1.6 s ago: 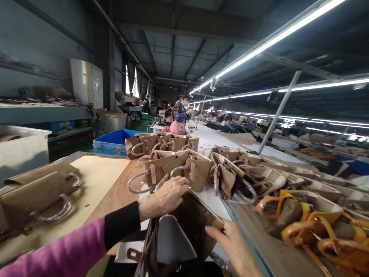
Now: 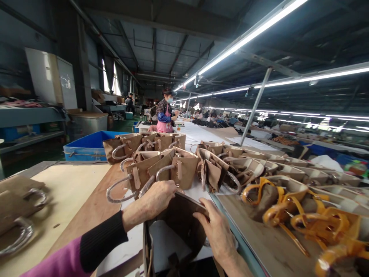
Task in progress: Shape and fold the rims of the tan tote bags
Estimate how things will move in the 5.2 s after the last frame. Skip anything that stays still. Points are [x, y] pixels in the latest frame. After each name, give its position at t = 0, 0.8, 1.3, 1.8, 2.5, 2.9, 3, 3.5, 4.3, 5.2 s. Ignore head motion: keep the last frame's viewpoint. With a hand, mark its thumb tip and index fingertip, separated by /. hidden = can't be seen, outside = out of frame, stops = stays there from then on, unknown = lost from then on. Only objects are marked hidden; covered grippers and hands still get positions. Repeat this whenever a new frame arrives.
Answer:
left hand: [172, 194]/[171, 200] [173, 194]/[173, 200] [174, 193]/[172, 200] [174, 192]/[172, 199] [172, 191]/[172, 196] [164, 209]/[168, 188] [162, 207]/[168, 191] [169, 198]/[173, 198] [172, 194]/[171, 199] [162, 195]/[171, 195]
right hand: [199, 211]/[198, 202] [198, 204]/[198, 209] [195, 204]/[197, 204] [196, 200]/[199, 208] [186, 193]/[181, 195] [184, 194]/[186, 197] [185, 196]/[187, 200] [188, 195]/[187, 198] [184, 192]/[183, 197] [192, 200]/[191, 205]

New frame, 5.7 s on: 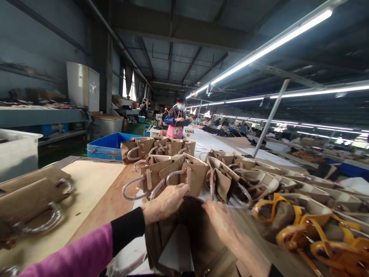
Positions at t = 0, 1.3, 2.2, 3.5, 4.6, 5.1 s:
tan tote bag: [184, 235] [191, 243] [188, 236] [188, 230] [199, 238] [202, 241]
left hand: [179, 200]/[186, 198] [190, 211]/[188, 216] [185, 199]/[183, 203] [184, 193]/[186, 197] [168, 206]/[172, 204] [178, 209]/[181, 207]
right hand: [206, 205]/[208, 210] [208, 206]/[209, 210] [199, 203]/[198, 203] [194, 194]/[193, 199] [212, 210]/[216, 221] [213, 212]/[216, 222]

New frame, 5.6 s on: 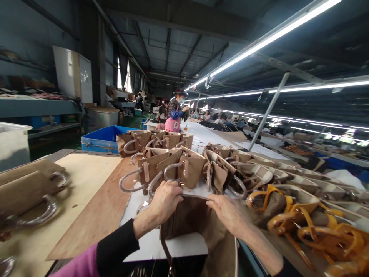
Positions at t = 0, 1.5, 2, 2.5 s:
tan tote bag: [197, 231] [199, 230] [192, 232] [188, 228]
left hand: [179, 196]/[183, 200] [199, 196]/[199, 203] [172, 197]/[172, 203] [172, 194]/[173, 202]
right hand: [210, 202]/[215, 212] [206, 198]/[209, 208] [201, 197]/[206, 206] [183, 195]/[186, 201]

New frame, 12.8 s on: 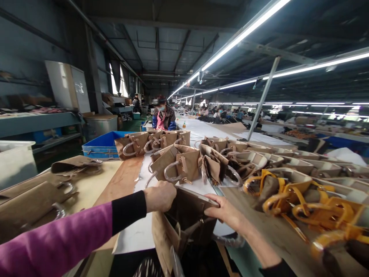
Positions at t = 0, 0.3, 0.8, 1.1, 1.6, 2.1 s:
left hand: [166, 204]/[167, 207] [179, 207]/[180, 209] [185, 203]/[196, 204] [187, 204]/[197, 202] [198, 216]/[205, 216] [196, 210]/[197, 215]

